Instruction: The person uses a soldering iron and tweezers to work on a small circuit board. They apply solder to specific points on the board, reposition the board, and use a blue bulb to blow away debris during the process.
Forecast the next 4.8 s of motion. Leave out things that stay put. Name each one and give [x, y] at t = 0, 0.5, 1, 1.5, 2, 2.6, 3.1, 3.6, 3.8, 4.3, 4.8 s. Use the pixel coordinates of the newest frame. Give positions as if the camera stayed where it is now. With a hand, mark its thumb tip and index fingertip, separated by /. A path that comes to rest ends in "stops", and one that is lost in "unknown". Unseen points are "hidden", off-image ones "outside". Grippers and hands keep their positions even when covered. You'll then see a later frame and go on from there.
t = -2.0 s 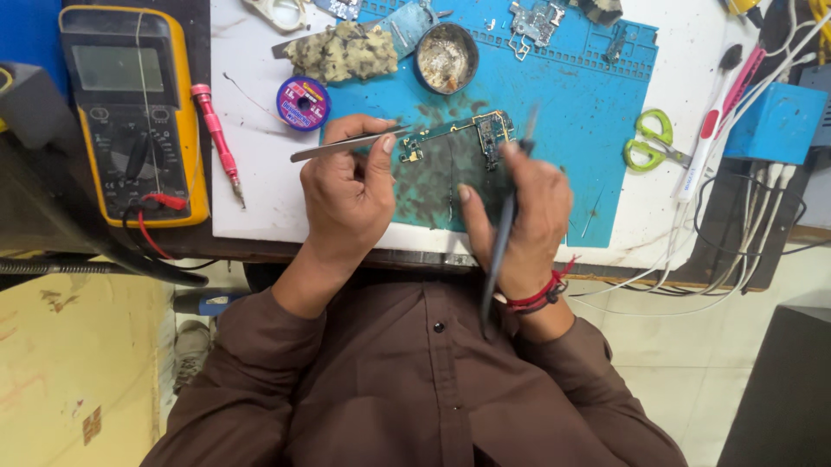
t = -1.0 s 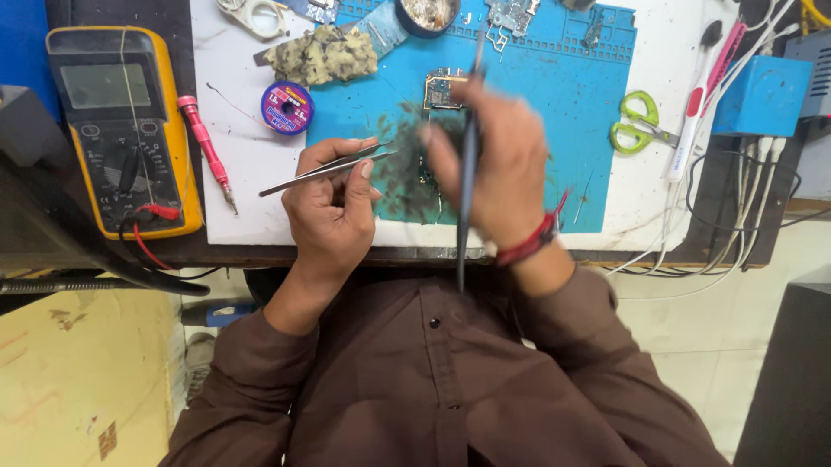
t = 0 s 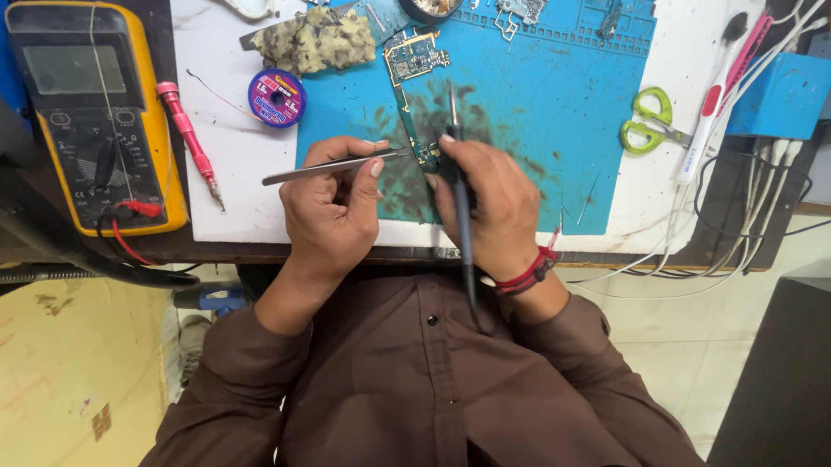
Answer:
dark gray soldering iron: [461, 195] [482, 203] [470, 208] stops
right hand: [438, 175]/[451, 137] [451, 180]/[461, 156] [440, 185]/[453, 177] stops

